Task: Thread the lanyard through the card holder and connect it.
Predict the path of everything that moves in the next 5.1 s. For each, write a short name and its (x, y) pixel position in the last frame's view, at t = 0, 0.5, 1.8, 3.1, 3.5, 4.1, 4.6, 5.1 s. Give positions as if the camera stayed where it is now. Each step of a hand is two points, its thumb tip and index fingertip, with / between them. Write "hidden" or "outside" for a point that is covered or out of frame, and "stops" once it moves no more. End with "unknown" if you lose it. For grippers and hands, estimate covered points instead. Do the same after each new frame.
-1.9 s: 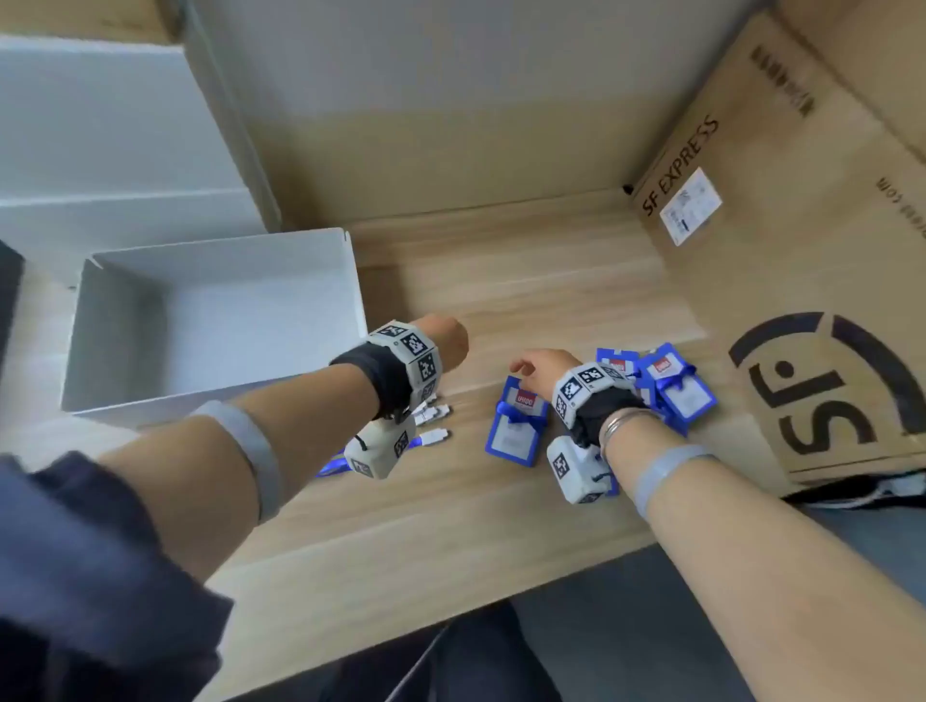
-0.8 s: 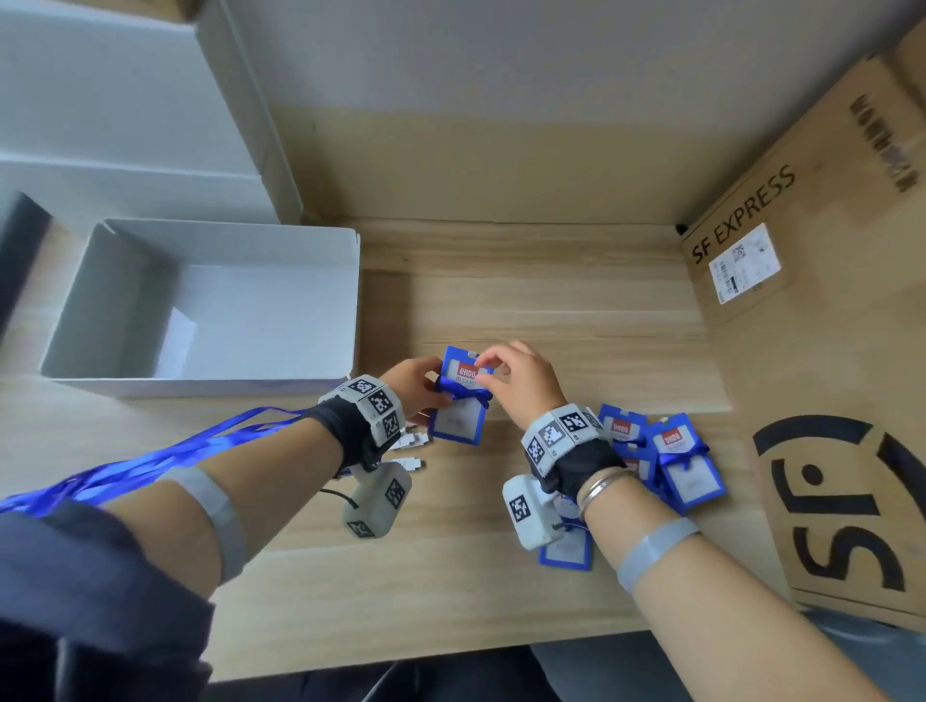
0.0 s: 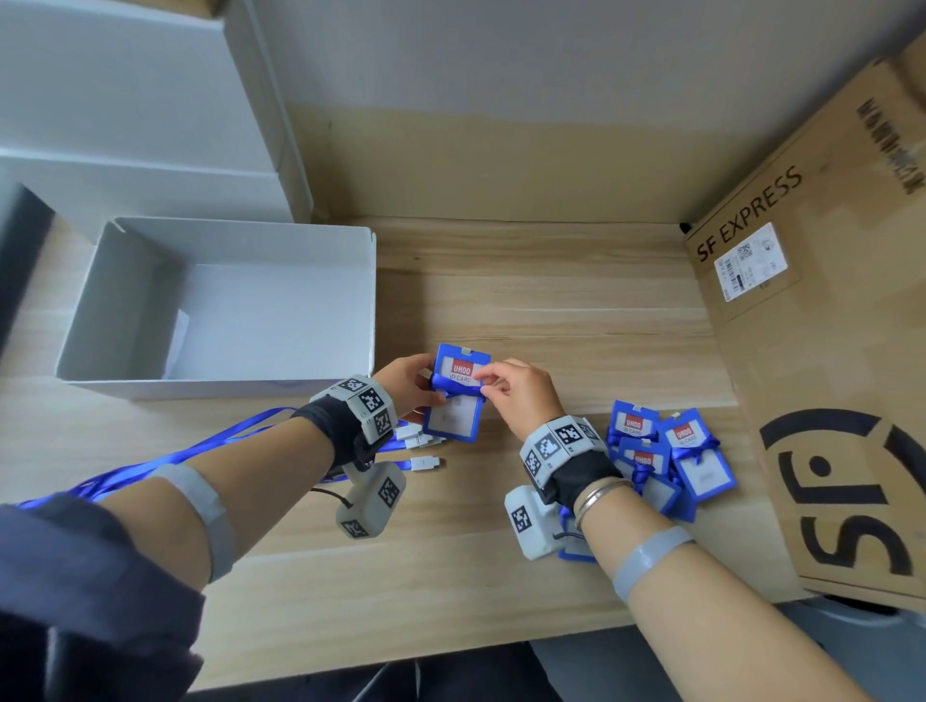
blue card holder: (457, 392) (462, 388) (450, 385) (462, 411) (455, 418) (451, 420) (450, 427) (441, 429)
thin blue lanyard with white clip: (459, 385) (462, 381) (463, 383) (491, 369) (513, 381) (522, 371) (536, 367) (550, 369)
left hand: (444, 397)/(448, 375) (452, 391)/(457, 368) (432, 390)/(441, 368) (449, 412)/(437, 386) (438, 411)/(446, 402) (434, 403)/(447, 399) (439, 409)/(449, 401) (481, 414)/(473, 410)
right hand: (485, 387)/(474, 378) (481, 384)/(482, 383) (493, 372)/(489, 368) (496, 379)/(501, 379) (500, 382)/(499, 375) (517, 403)/(477, 391) (500, 411)/(495, 411) (485, 406)/(482, 404)

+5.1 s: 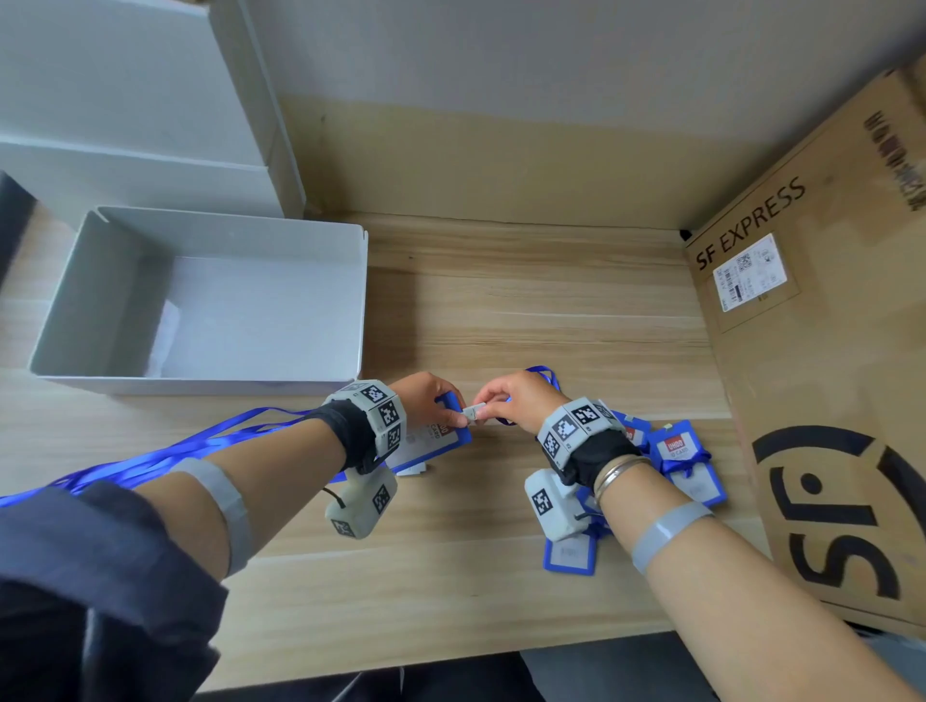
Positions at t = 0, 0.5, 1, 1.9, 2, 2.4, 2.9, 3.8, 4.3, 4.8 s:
blue card holder: (428, 436) (424, 429) (422, 432) (415, 435) (412, 435) (398, 439) (339, 460) (269, 461) (317, 455) (341, 460)
thin blue lanyard with white clip: (541, 378) (539, 378) (544, 379) (580, 381) (586, 383) (520, 413) (420, 320) (312, 331) (319, 324) (319, 324)
left hand: (470, 421)/(462, 417) (466, 420)/(461, 420) (464, 411)/(455, 403) (443, 403)/(438, 395) (440, 406)/(433, 396) (429, 410)/(424, 407) (370, 437)/(370, 435) (297, 432)/(292, 432) (347, 427)/(341, 415) (371, 432)/(366, 386)
right hand: (474, 413)/(471, 410) (469, 410)/(469, 410) (470, 406)/(468, 406) (520, 403)/(532, 360) (525, 402)/(535, 371) (500, 362)/(506, 370) (385, 215)/(418, 245) (300, 301)/(291, 289) (400, 388)/(396, 377) (423, 390)/(419, 388)

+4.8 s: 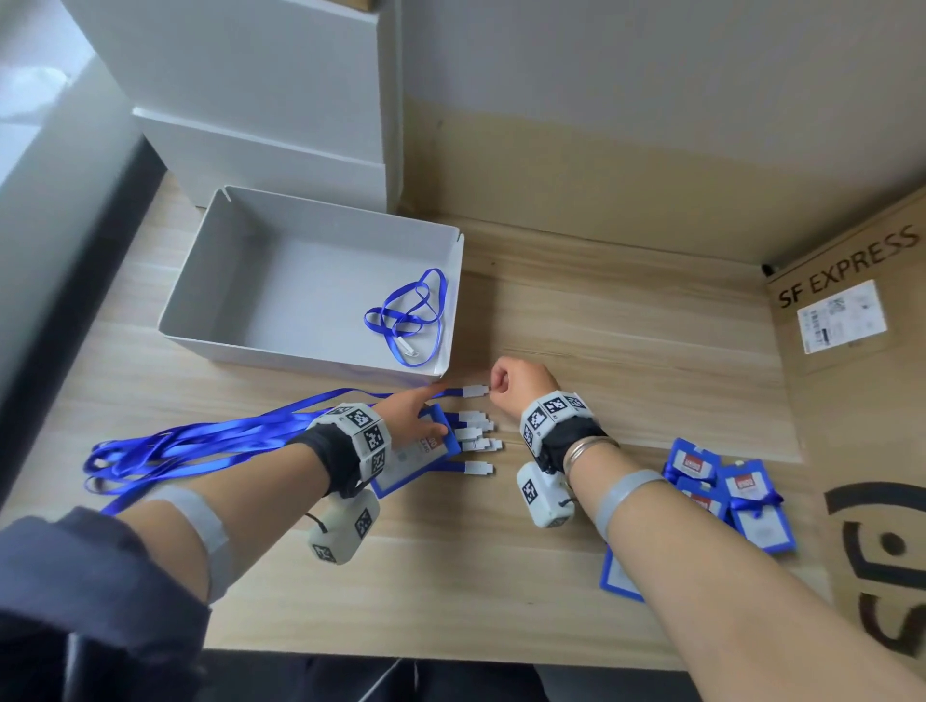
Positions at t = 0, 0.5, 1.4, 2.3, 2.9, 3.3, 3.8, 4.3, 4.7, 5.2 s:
blue card holder: (414, 452) (422, 448) (467, 441) (486, 447) (497, 434) (496, 437) (498, 443) (491, 440) (496, 437) (539, 386)
blue lanyard with white clip: (318, 398) (331, 396) (545, 429) (556, 441) (564, 450) (563, 451) (563, 452) (560, 453) (562, 456) (563, 429)
left hand: (447, 428)/(443, 383) (453, 423)/(454, 378) (494, 409)/(489, 399) (527, 421)/(518, 427) (521, 423)/(519, 411) (521, 430)/(515, 416) (523, 433)/(515, 419) (517, 430)/(510, 419) (521, 428)/(520, 401) (551, 419)/(559, 357)
right hand: (496, 394)/(493, 392) (480, 396)/(483, 393) (545, 402)/(530, 408) (533, 410)/(530, 421) (545, 410)/(519, 397) (540, 422)/(519, 422) (543, 424)/(522, 420) (530, 416)/(522, 424) (545, 419)/(535, 415) (576, 394)/(570, 385)

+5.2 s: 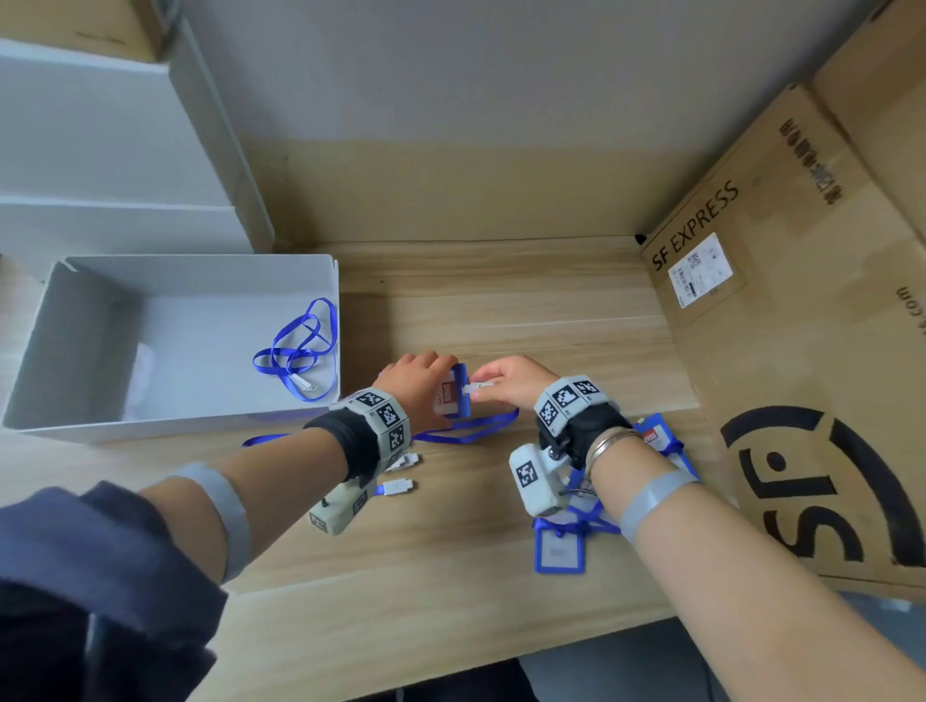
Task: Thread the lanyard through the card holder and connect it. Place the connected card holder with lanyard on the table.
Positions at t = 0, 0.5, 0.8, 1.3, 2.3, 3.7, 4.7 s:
blue card holder: (431, 394) (406, 324) (393, 320) (388, 318) (380, 324) stops
blue lanyard with white clip: (470, 428) (552, 317) (539, 320) stops
blue card holder: (602, 433) (602, 433) (602, 433) (602, 433) (602, 433) (448, 395) (439, 432)
thin blue lanyard with white clip: hidden (596, 451) (596, 451) (596, 451) (596, 451) (448, 391) (456, 409)
left hand: (454, 422)/(453, 361) (421, 349)/(418, 302) (407, 345)/(402, 298) (404, 346)/(401, 296) (465, 369)/(469, 365) (436, 403)/(435, 392) (420, 437)/(422, 407)
right hand: (471, 393)/(468, 385) (600, 318)/(595, 321) (652, 310)/(640, 307) (658, 326)/(645, 309) (588, 408)/(583, 408) (471, 384)/(466, 374) (489, 375)/(477, 378)

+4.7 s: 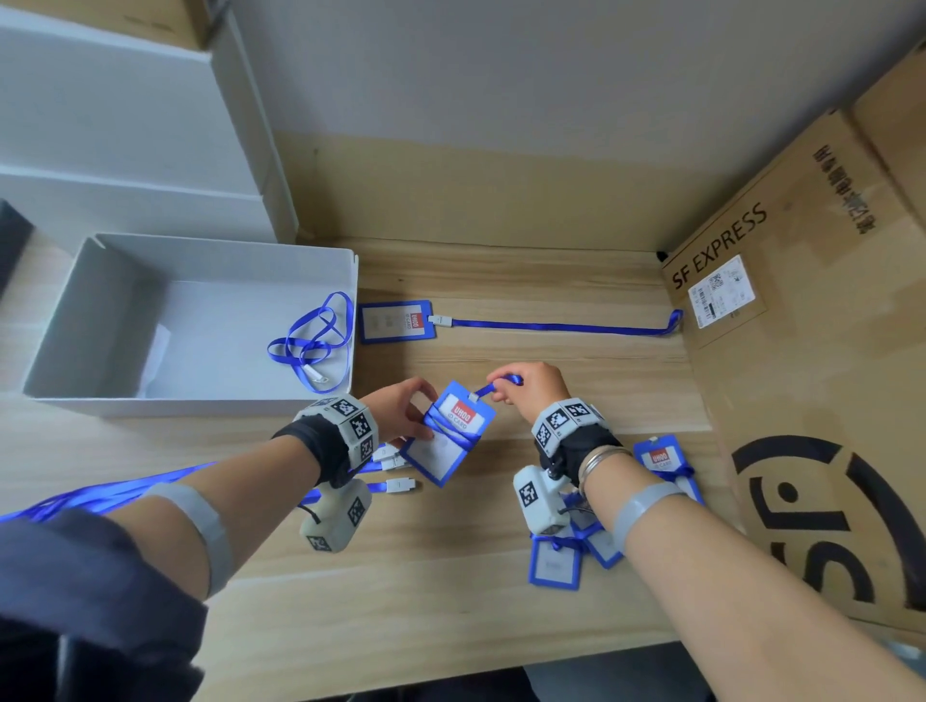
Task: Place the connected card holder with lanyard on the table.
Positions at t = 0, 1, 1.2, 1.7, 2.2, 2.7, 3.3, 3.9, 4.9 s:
blue card holder: (449, 433) (425, 428) (427, 432) (426, 441) (418, 447) (406, 453) (399, 448) (405, 449) (382, 462)
thin blue lanyard with white clip: (466, 411) (463, 457) (454, 458) (458, 395) (457, 405) (456, 407) (454, 403) (459, 398) (465, 395)
left hand: (429, 437)/(433, 406) (412, 430)/(405, 402) (420, 430)/(410, 405) (409, 437)/(415, 417) (399, 438)/(410, 421) (439, 437)/(416, 433) (444, 442)/(438, 438) (451, 427)/(435, 417) (410, 434)/(406, 430)
right hand: (502, 380)/(489, 382) (469, 403)/(473, 405) (435, 423)/(445, 416) (492, 416)/(488, 416) (472, 424)/(453, 421) (460, 423)/(451, 427) (452, 426)/(444, 429) (456, 420)/(453, 421) (459, 443)/(462, 433)

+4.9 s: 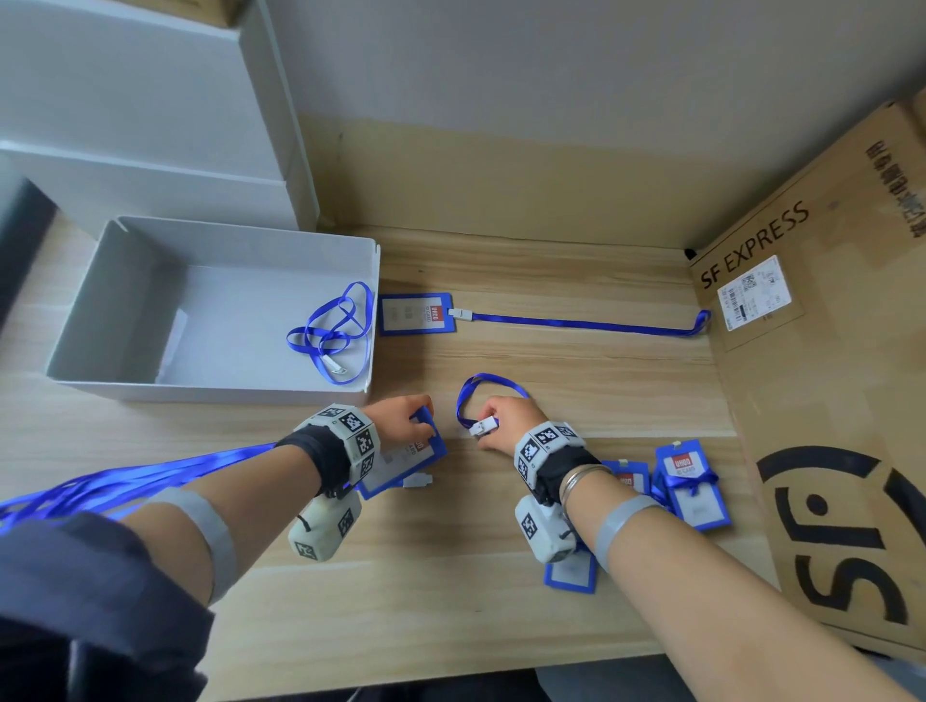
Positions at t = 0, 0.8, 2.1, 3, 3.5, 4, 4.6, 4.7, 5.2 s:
blue card holder: (399, 456) (379, 459) (300, 461) (345, 495) (358, 486) (388, 469) (423, 457) (425, 455) (427, 447)
thin blue lanyard with white clip: (485, 391) (490, 391) (295, 341) stops
blue lanyard with white clip: (387, 477) (387, 477) (387, 477) (412, 481) (421, 432) (483, 442) (481, 453) stops
left hand: (430, 429)/(425, 425) (408, 436)/(405, 435) (326, 439)/(331, 432) (375, 470)/(380, 464) (387, 463)/(394, 457) (415, 442)/(428, 428) (468, 431)/(462, 442) (467, 435)/(461, 440) (455, 431)/(463, 436)
right hand: (478, 439)/(481, 429) (482, 414)/(495, 414) (363, 327)/(369, 334) (422, 493)/(413, 479) (425, 414)/(422, 419) (458, 420)/(464, 425) (462, 426)/(464, 431) (465, 426)/(466, 431) (480, 422)/(486, 423)

